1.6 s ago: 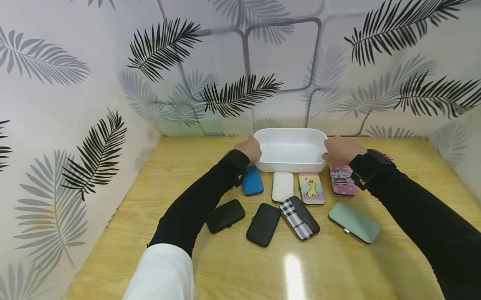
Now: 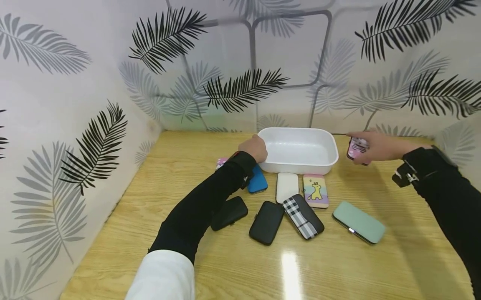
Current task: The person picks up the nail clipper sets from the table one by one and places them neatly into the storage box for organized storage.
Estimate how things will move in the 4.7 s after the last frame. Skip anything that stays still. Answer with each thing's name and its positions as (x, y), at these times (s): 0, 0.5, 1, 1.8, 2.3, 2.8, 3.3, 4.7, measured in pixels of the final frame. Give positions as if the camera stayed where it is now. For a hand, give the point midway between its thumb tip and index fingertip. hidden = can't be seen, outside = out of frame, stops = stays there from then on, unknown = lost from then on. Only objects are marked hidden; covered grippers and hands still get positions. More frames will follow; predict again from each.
pink cartoon nail clipper case: (358, 150) (318, 151) (315, 156) stops
mint green nail clipper case: (359, 222) (359, 222) (359, 222) (359, 222) (363, 205) (311, 138) (289, 152) (294, 156)
right hand: (340, 150) (308, 153) (309, 158) (336, 208) (344, 196) (302, 141) (286, 150) (286, 157)

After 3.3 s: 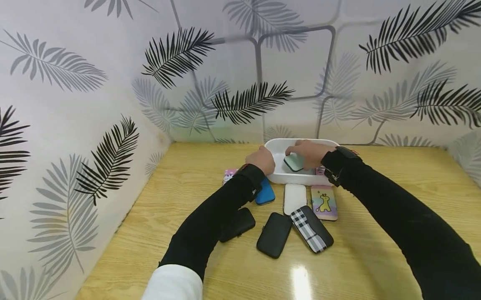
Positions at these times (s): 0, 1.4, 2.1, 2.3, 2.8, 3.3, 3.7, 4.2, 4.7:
black and white plaid nail clipper case: (312, 229) (312, 229) (312, 229) (311, 228) (305, 180) (290, 152) (286, 158) (283, 163) (283, 166)
right hand: (293, 160) (293, 167) (300, 222) (302, 228) (292, 184) (284, 150) (283, 157) (280, 160) (278, 166)

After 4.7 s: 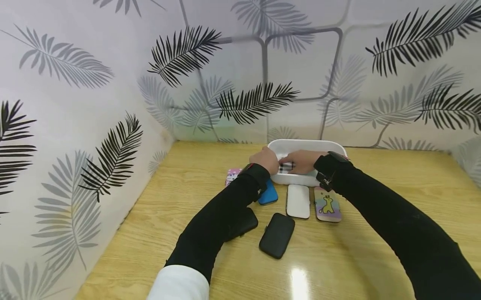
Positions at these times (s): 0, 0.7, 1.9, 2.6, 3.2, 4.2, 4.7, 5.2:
pastel giraffe nail clipper case: (327, 205) (327, 205) (330, 212) (329, 156) (325, 165) (330, 165) stops
right hand: (281, 167) (298, 171) (318, 211) (319, 160) (315, 168) (292, 193) (290, 207) (293, 210)

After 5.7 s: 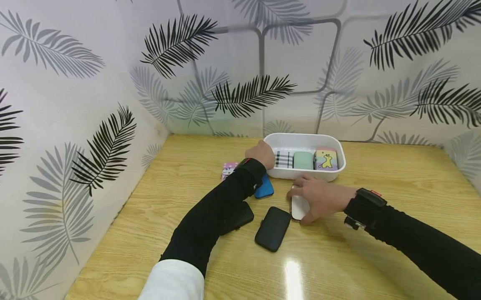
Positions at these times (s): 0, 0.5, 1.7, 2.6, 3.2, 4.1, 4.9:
white nail clipper case: (300, 205) (303, 167) (300, 159) (301, 160) (306, 160) stops
black nail clipper case: (273, 229) (273, 229) (273, 229) (273, 229) (273, 229) (280, 219) (286, 151)
right hand: (290, 206) (291, 169) (289, 162) (291, 161) (267, 211) (271, 215) (279, 152)

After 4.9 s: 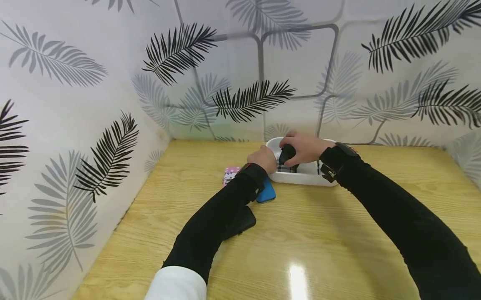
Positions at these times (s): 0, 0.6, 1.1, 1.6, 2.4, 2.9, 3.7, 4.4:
blue nail clipper case: (266, 192) (266, 192) (266, 192) (266, 192) (266, 192) (266, 188) (288, 191) (325, 158)
left hand: (268, 156) (268, 156) (268, 156) (268, 154) (267, 159) (269, 180) (290, 186) (325, 158)
right hand: (280, 156) (275, 166) (277, 163) unknown

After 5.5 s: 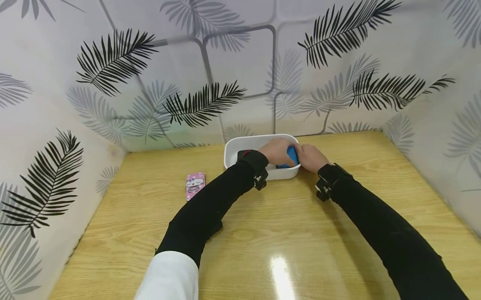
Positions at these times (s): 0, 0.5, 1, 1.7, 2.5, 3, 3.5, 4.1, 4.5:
long black nail clipper case: (216, 227) (216, 227) (216, 227) (210, 226) (258, 158) (268, 150) (272, 155) stops
left hand: (292, 155) (266, 163) (227, 216) (216, 225) (261, 157) (271, 151) (274, 156) (271, 159) (272, 155)

